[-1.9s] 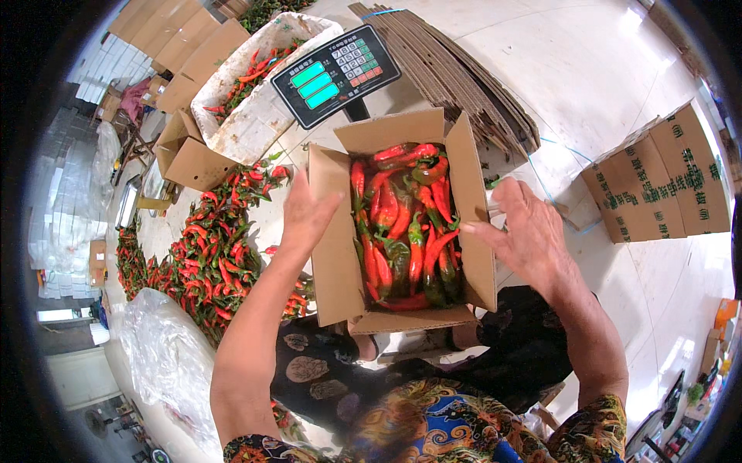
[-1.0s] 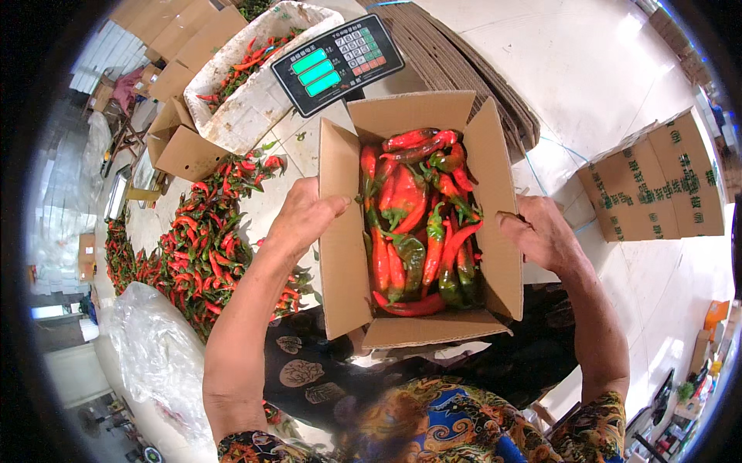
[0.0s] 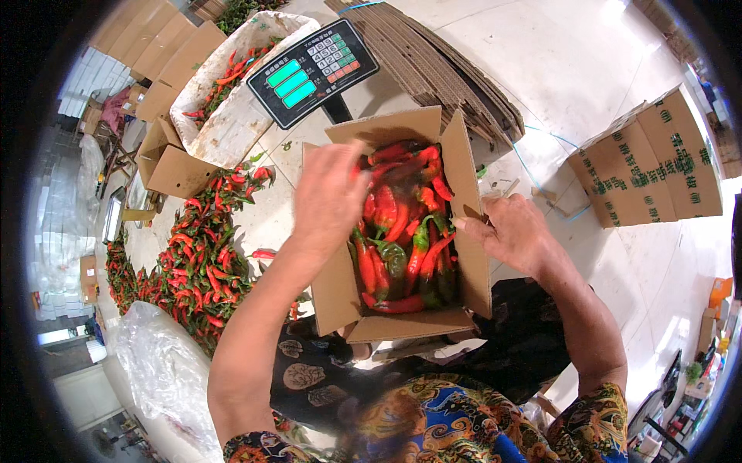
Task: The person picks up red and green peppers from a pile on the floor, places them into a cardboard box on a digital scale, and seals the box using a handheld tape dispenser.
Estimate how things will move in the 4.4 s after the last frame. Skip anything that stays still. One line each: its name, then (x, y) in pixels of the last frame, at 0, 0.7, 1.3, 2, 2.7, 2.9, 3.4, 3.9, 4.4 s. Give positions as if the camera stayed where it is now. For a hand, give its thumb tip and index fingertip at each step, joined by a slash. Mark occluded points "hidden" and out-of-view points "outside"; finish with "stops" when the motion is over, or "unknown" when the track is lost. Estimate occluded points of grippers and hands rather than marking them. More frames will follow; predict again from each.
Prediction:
left hand: (359, 176)/(355, 141) (426, 220)/(441, 209) (403, 174)/(413, 154) (384, 173)/(391, 146) (408, 191)/(410, 173) (417, 180)/(410, 157) (391, 175)/(383, 163) (423, 177)/(419, 166) (378, 188)/(377, 168)
right hand: (467, 221)/(495, 225) (478, 217)/(489, 215) (476, 218)/(485, 218) (478, 218)/(491, 219) (474, 220)/(485, 216) (474, 217)/(486, 216) (489, 223)/(490, 216) (452, 238)/(455, 225) (444, 244)/(445, 232)

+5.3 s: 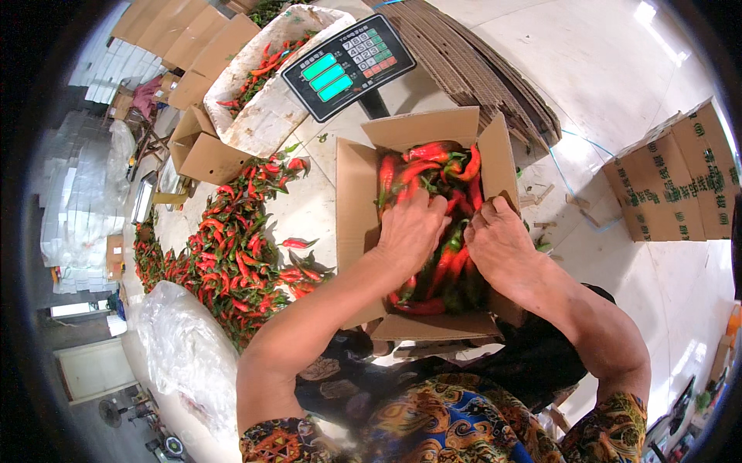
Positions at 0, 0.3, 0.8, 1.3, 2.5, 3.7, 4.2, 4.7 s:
left hand: (447, 224)/(436, 212) (437, 210)/(434, 192) (447, 189)/(427, 160) (435, 183)/(423, 157) (395, 298)/(394, 302) (402, 297)/(401, 288) (412, 295)/(399, 266) (417, 302)/(421, 285)
right hand: (480, 245)/(482, 232) (480, 247)/(480, 233) (474, 245)/(469, 232) (479, 244)/(476, 233) (470, 382)/(459, 369) (456, 386)/(445, 374) (448, 381)/(441, 369) (451, 375)/(445, 363)

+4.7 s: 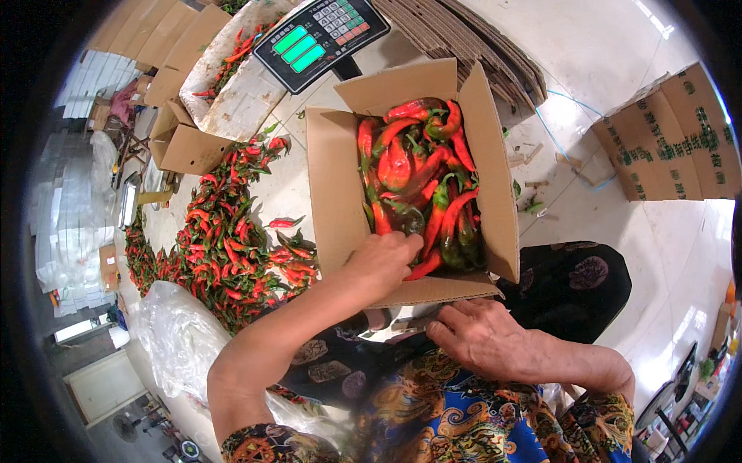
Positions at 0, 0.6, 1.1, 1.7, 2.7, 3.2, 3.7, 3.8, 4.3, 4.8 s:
cardboard box of peppers: (417, 188) (418, 180) (424, 189) (419, 189) (411, 191) (422, 188) (422, 189) (425, 192) (431, 195) (431, 198)
left hand: (409, 268)/(412, 250) (399, 115)/(389, 78) (406, 228)/(411, 140) (406, 236)/(413, 142) (327, 120)/(300, 101) (430, 124)/(413, 94) (427, 120)/(411, 93) (430, 123)/(411, 94) (439, 123)/(421, 95) (437, 124)/(424, 97)
right hand: (451, 342)/(443, 330) (447, 274)/(438, 260) (447, 255)/(439, 231) (480, 201)/(496, 180) (441, 208)/(455, 176) (441, 209)/(449, 177) (447, 162)/(442, 85) (449, 165)/(443, 86) (453, 171)/(449, 93) (453, 175)/(451, 94)

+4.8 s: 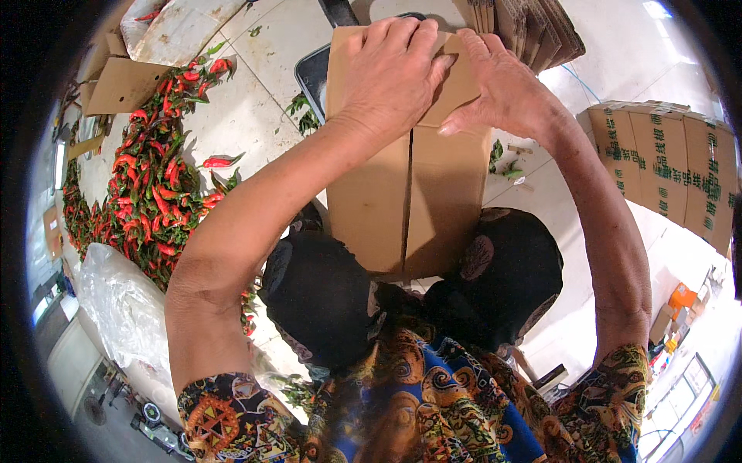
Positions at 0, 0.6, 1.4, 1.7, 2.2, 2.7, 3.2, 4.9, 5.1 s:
cardboard box of peppers: (408, 153) (384, 145) (404, 148) (404, 148) (404, 148) (404, 148) (404, 148) (410, 144) (407, 151)
yellow tape dispenser: hidden (532, 261) (517, 238) (623, 178) (679, 197) (550, 151) (404, 154) (424, 151) (419, 151)
left hand: (441, 65)/(433, 28) (412, 52)/(414, 26) (509, 148)/(523, 102) (558, 211)/(555, 125) (554, 82)/(519, 50) (448, 77)/(440, 90) (241, 123)/(245, 144) (446, 72)/(434, 22) (434, 77)/(432, 34)
right hand: (447, 132)/(465, 34) (509, 153)/(516, 108) (524, 244)/(534, 232) (578, 191)/(600, 164) (555, 200)/(590, 121) (494, 189)/(541, 120) (477, 193)/(487, 121) (474, 188)/(478, 127) (468, 186)/(477, 140)

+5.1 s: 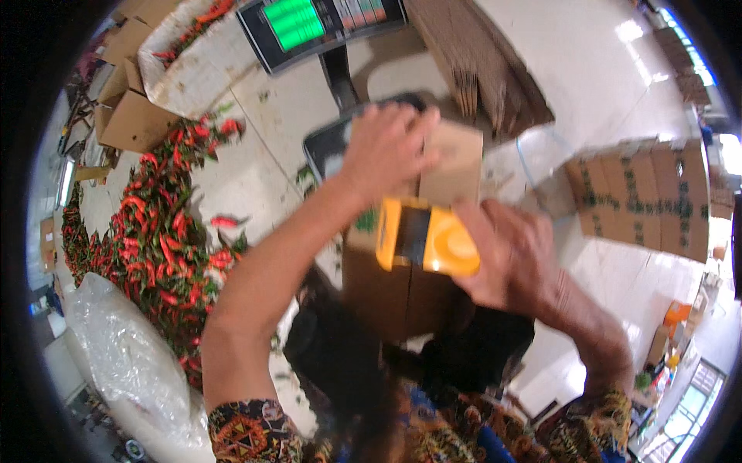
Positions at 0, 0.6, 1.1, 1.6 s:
left hand: (432, 159)/(430, 120) (427, 141)/(425, 113) (436, 130)/(429, 115) (432, 94)/(419, 81)
right hand: (461, 257)/(468, 222) (458, 246)/(463, 202) (461, 243)/(461, 196) (460, 250)/(461, 203)

